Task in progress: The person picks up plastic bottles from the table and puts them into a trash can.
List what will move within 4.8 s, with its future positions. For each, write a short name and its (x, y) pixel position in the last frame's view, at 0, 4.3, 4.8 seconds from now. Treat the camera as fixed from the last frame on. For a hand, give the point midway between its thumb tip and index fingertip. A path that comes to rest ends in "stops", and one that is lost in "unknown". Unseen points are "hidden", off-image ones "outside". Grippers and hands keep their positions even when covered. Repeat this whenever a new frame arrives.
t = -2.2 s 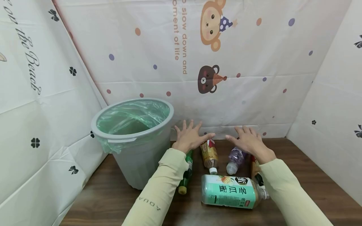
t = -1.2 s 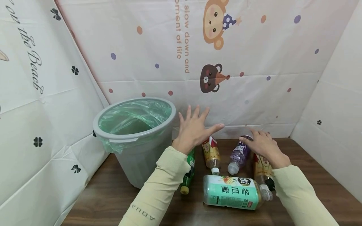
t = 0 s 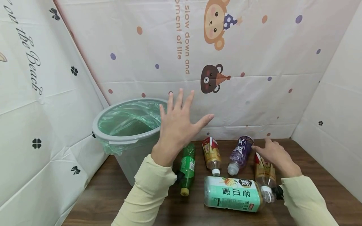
left hand: (204, 102) (99, 125) (98, 124)

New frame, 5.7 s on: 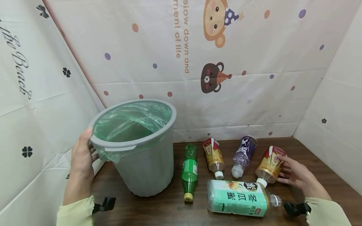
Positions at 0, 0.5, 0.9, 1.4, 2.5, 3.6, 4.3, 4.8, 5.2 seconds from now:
gold and red labeled bottle with white cap: (270, 165) (273, 161) (274, 154) (272, 148) (254, 139) (240, 131) (232, 126) (225, 121) (219, 117)
right hand: (282, 161) (286, 157) (287, 146) (288, 138) (267, 131) (253, 121) (243, 115) (236, 110) (230, 105)

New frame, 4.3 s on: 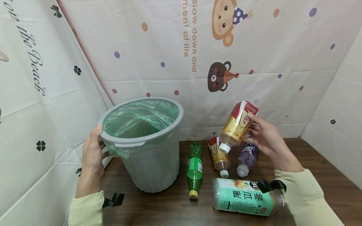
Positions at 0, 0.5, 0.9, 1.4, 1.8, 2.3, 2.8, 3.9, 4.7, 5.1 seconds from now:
gold and red labeled bottle with white cap: (238, 125) (231, 120) (226, 116) (218, 110) (211, 105) (204, 98) (193, 93) (174, 95) (168, 99) (165, 103)
right hand: (250, 115) (243, 109) (237, 105) (229, 100) (223, 94) (217, 87) (205, 82) (184, 83) (178, 85) (174, 87)

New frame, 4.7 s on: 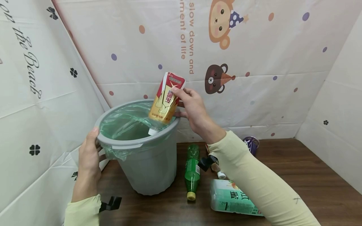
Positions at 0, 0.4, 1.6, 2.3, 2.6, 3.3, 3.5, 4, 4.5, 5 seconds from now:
gold and red labeled bottle with white cap: (166, 101) (162, 105) (149, 117) (147, 120) (146, 120) hidden hidden hidden hidden hidden
right hand: (175, 87) (171, 89) (152, 104) (150, 109) (150, 109) (152, 107) (154, 105) (169, 100) (181, 104) (191, 117)

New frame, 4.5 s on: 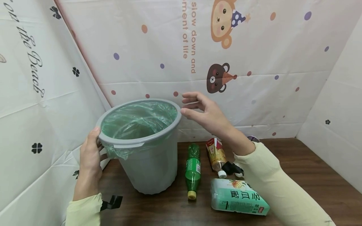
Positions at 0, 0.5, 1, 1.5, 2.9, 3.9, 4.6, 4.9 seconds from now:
right hand: (183, 103) (193, 116) (202, 133) (206, 152) (226, 190) (228, 193) (226, 190) (224, 187)

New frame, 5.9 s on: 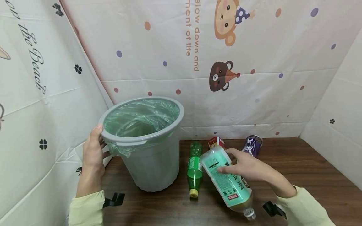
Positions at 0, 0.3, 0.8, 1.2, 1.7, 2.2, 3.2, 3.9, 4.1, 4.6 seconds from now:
large bottle with mint green label: (227, 181) (224, 176) (220, 168) (217, 159) (215, 149) (212, 139) (201, 122) (189, 113) (184, 110) (175, 105)
right hand: (223, 163) (223, 158) (225, 148) (225, 141) (225, 132) (223, 123) (213, 105) (201, 95) (196, 93) (188, 90)

